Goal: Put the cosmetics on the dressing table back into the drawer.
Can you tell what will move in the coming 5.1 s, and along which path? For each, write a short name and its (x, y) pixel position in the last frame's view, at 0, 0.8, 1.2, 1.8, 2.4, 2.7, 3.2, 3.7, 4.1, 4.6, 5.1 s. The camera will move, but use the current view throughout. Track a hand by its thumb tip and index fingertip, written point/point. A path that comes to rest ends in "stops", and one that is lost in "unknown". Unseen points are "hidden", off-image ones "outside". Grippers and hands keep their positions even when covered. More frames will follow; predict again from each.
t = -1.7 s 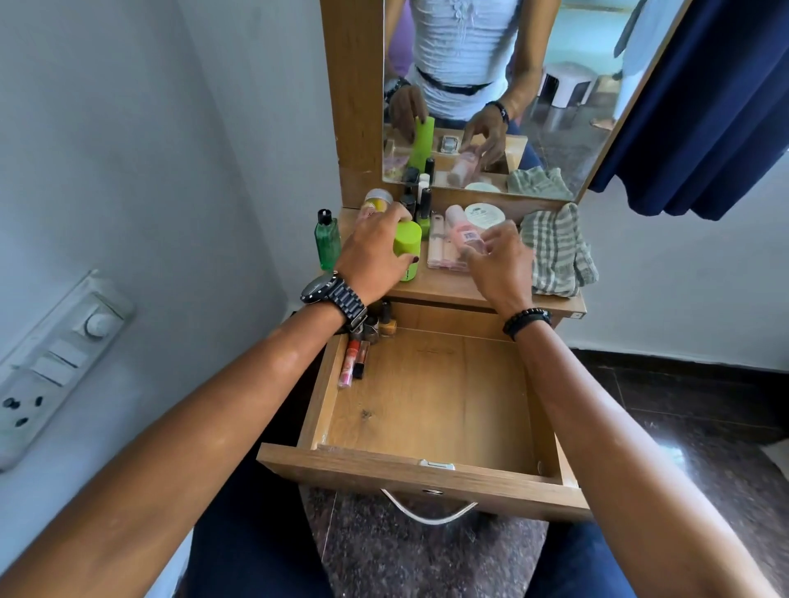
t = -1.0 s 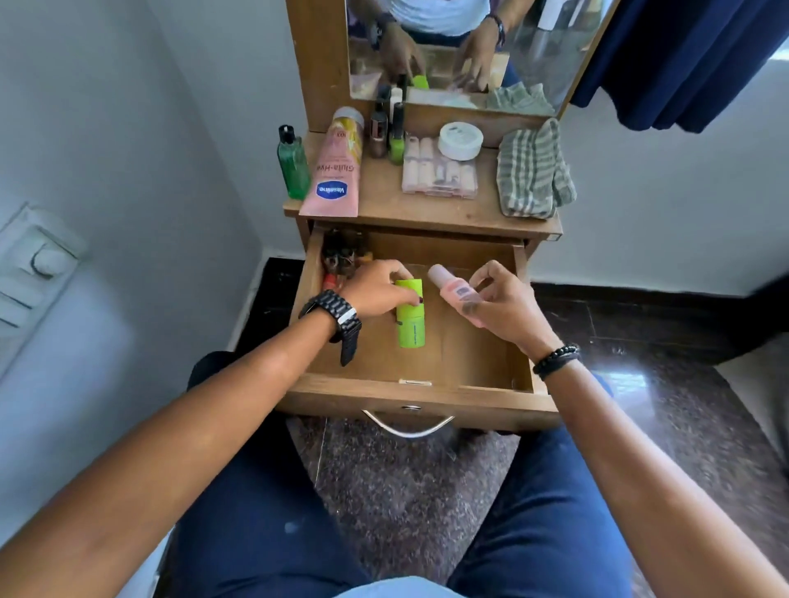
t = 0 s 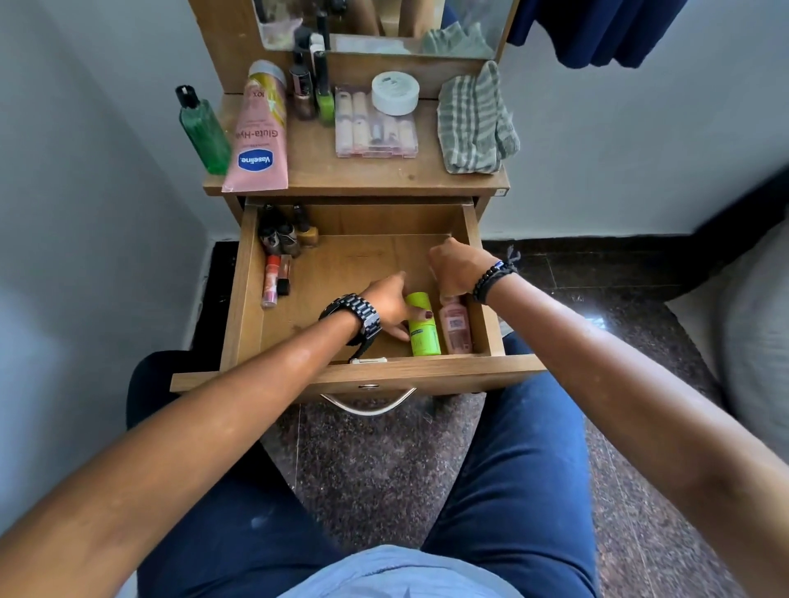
round white jar: (394, 92) (394, 92) (393, 88) (391, 113) (306, 296) (295, 307) (282, 323) stops
green translucent bottle with black cap: (205, 132) (205, 132) (205, 132) (205, 132) (205, 132) (205, 132) (205, 132) (205, 132) (205, 132) (195, 133) (180, 146)
pink Vaseline lotion tube: (260, 133) (260, 133) (260, 133) (260, 133) (260, 133) (260, 133) (260, 133) (260, 133) (260, 133) (257, 134) (278, 163)
left hand: (431, 317)/(414, 294) (387, 215)/(390, 201) (379, 129)/(382, 88) (366, 141)/(367, 88) (266, 315)/(294, 282) (256, 289)/(276, 276) (242, 283)/(256, 273) (248, 231)/(256, 211) (217, 146)/(166, 123) (208, 133)/(192, 133) (188, 144)/(167, 136)
right hand: (439, 289)/(432, 264) (414, 220)/(420, 216) (405, 111)/(404, 86) (382, 133)/(399, 108) (313, 317)/(318, 294) (302, 324)/(306, 301) (298, 334)/(291, 312) (289, 233)/(284, 221) (274, 142)/(277, 133) (252, 142)/(289, 120) (300, 145)/(318, 127)

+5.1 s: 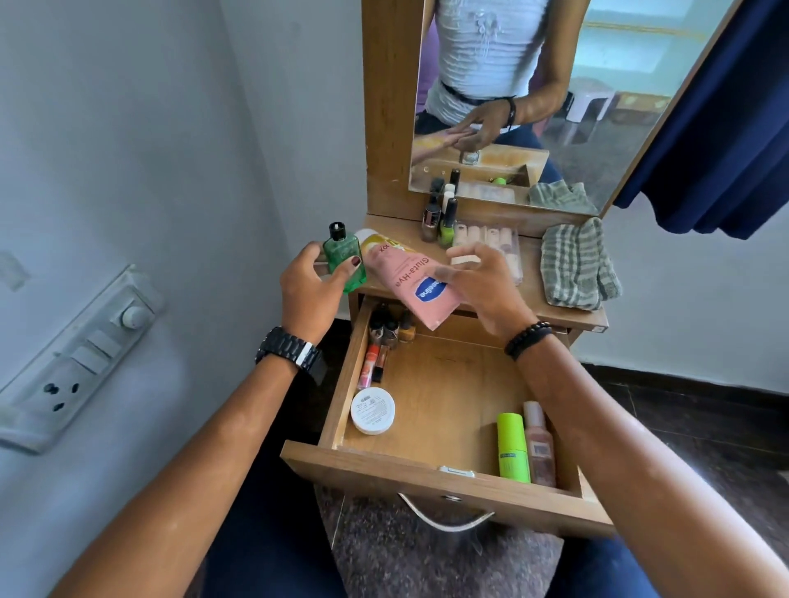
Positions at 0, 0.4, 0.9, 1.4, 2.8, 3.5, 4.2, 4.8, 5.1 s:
green translucent bottle with black cap: (344, 258) (379, 307) (400, 364) (410, 368) (405, 337) stops
pink Vaseline lotion tube: (409, 277) (494, 349) (485, 365) (478, 351) (477, 352) (485, 355) stops
clear plastic case of false nails: (488, 244) (488, 244) (488, 244) (488, 244) (488, 244) (489, 253) (503, 294) (465, 391) (455, 414)
left hand: (350, 257)/(335, 248) (388, 308)/(375, 298) (409, 367)/(398, 344) (416, 371)/(407, 351) (405, 345)/(393, 320) (468, 266)/(466, 251) (460, 284)/(463, 283) (427, 390)/(420, 356) (419, 425)/(425, 397)
right hand: (432, 268)/(447, 255) (526, 339)/(526, 326) (509, 360)/(510, 347) (513, 345)/(524, 331) (498, 367)/(492, 342) (516, 280)/(520, 264) (551, 303)/(539, 291) (498, 399)/(498, 390) (489, 432)/(490, 410)

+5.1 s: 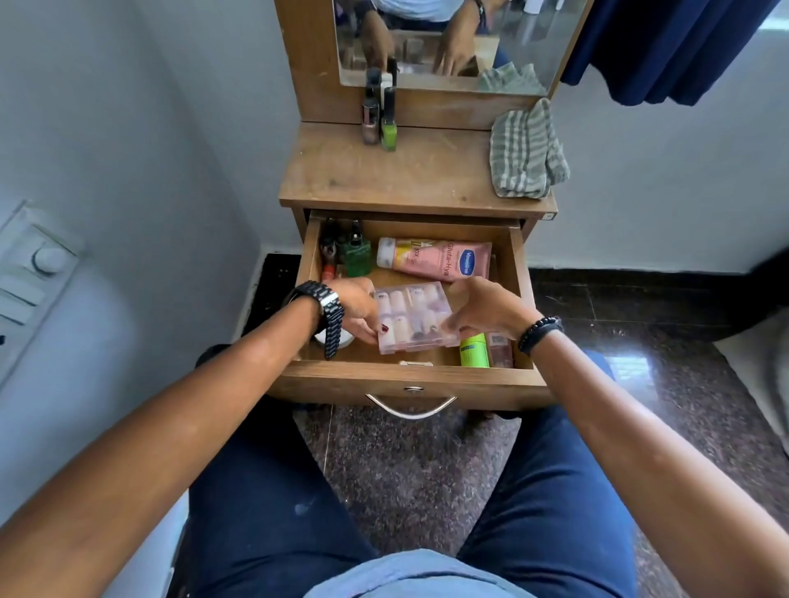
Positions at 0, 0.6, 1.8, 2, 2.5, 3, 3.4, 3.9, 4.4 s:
clear plastic case of false nails: (414, 317) (415, 328) (420, 332) stops
lime green nail polish: (390, 127) (390, 127) (390, 127) (387, 127) (400, 140) (394, 213) (383, 268) (365, 280) (366, 276)
brown nail polish with black cap: (370, 120) (370, 120) (370, 120) (369, 111) (369, 121) (358, 228) (352, 275) stops
left hand: (380, 331)/(385, 307) (388, 340)/(388, 294) (367, 139)/(372, 119) (368, 117)/(367, 86) (381, 121)/(367, 106) (369, 227)/(360, 204) (356, 279)/(353, 258) (347, 273)/(353, 254) (348, 262)/(349, 242)
right hand: (447, 328)/(448, 309) (441, 328)/(441, 303) (404, 150)/(407, 138) (387, 119)/(391, 108) (396, 119)/(403, 123) (392, 197)/(402, 198) (379, 258)/(392, 256) (363, 271)/(369, 268) (388, 267)/(381, 260)

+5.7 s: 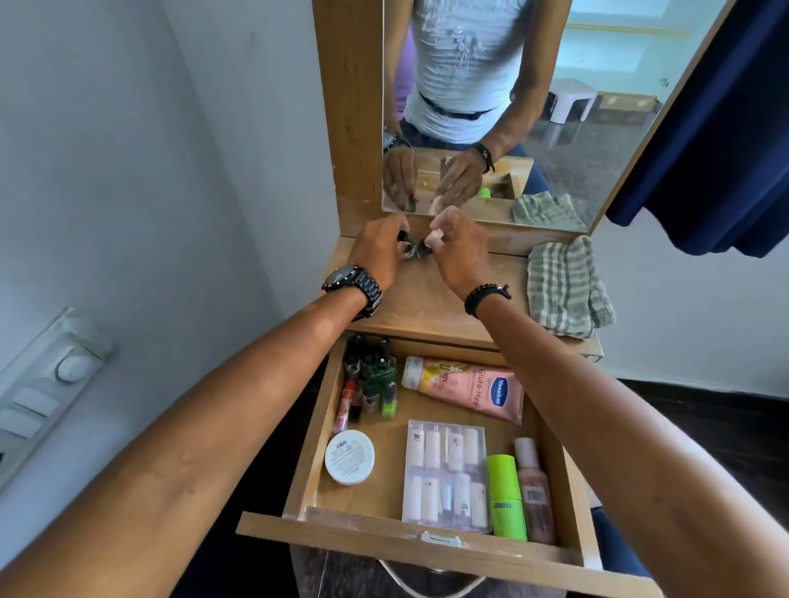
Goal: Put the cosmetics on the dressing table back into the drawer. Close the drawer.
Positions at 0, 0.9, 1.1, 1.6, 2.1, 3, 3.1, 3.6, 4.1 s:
black nail polish with white label: (406, 244) (384, 412) (380, 423) (376, 426) (373, 447) hidden hidden hidden hidden
dark nail polish with white cap: (428, 244) (410, 406) (413, 403) (407, 397) (404, 418) (404, 418) hidden hidden hidden
wooden drawer with metal handle: (441, 462) (441, 462) (441, 462) (441, 462) (441, 462) (440, 415) (440, 406) (444, 358) (443, 368)
left hand: (400, 243)/(404, 233) (381, 414)/(383, 395) (380, 425)/(381, 406) (375, 424)/(378, 408) (395, 450)/(394, 437) (422, 478)/(415, 384) (426, 452)/(419, 358) (429, 361)/(408, 317) (450, 383)/(449, 345)
right hand: (436, 238)/(434, 232) (412, 396)/(418, 388) (415, 395)/(419, 389) (413, 388)/(409, 388) (434, 443)/(438, 426) (445, 472)/(465, 396) (446, 446)/(469, 366) (451, 361)/(474, 329) (482, 380)/(489, 362)

